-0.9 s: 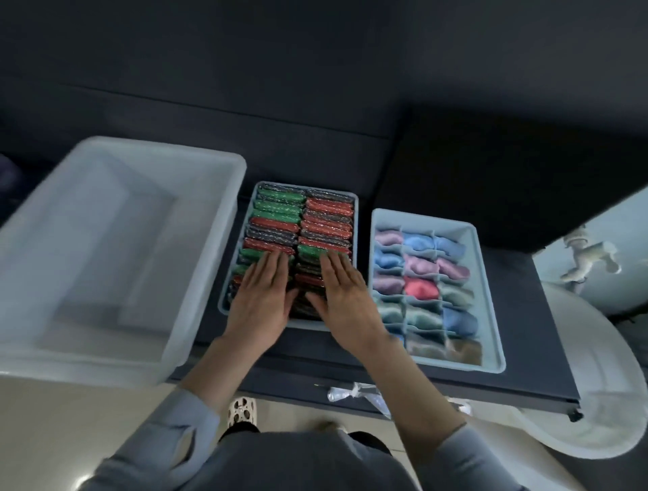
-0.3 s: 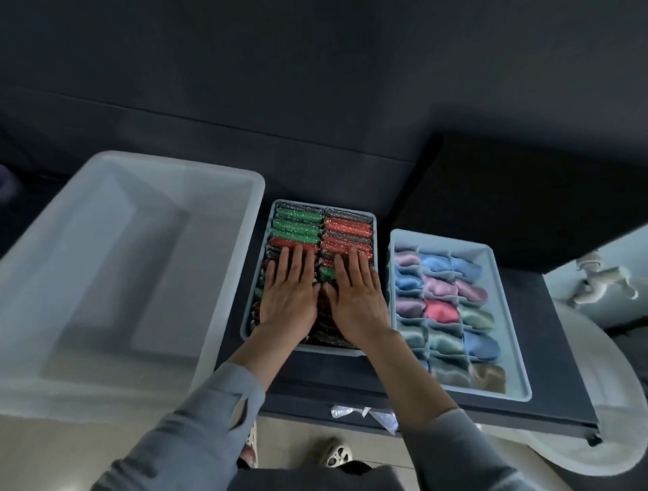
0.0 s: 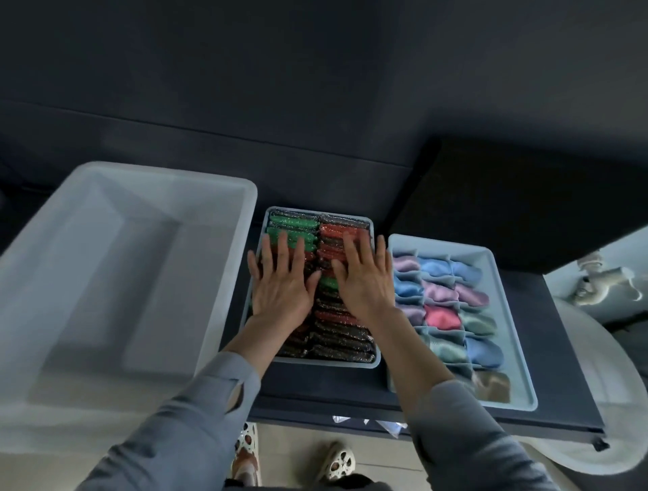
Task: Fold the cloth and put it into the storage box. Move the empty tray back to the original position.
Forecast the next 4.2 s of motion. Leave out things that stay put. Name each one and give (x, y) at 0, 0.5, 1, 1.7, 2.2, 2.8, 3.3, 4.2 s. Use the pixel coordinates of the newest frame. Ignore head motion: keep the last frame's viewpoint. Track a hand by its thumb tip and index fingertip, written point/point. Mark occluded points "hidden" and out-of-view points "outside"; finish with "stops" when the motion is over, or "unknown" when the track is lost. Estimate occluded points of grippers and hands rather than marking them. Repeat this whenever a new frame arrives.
white plastic tray: (113, 302) (113, 302) (113, 302) (113, 302) (107, 325) outside outside hidden
left hand: (318, 269)/(298, 237) (361, 313)/(345, 267) (365, 341)/(353, 294) (83, 281)/(59, 251) outside outside unknown
right hand: (336, 260)/(349, 234) (468, 332)/(493, 311) (482, 338)/(511, 316) (257, 290)/(265, 267) (208, 304)/(231, 281) outside outside unknown

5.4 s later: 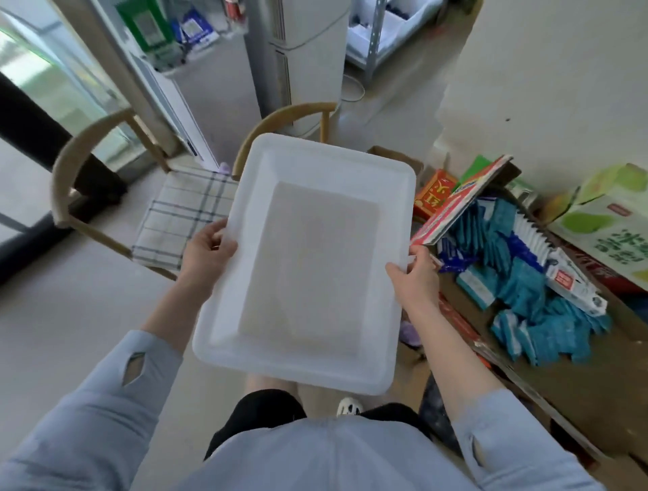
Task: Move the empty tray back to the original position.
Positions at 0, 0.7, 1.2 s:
white plastic tray: (310, 263) (333, 200) (331, 204)
left hand: (233, 242)/(232, 222) (285, 181)/(292, 165) (285, 188)/(293, 170)
right hand: (391, 263)/(402, 251) (375, 219)/(387, 215) (368, 220)/(382, 217)

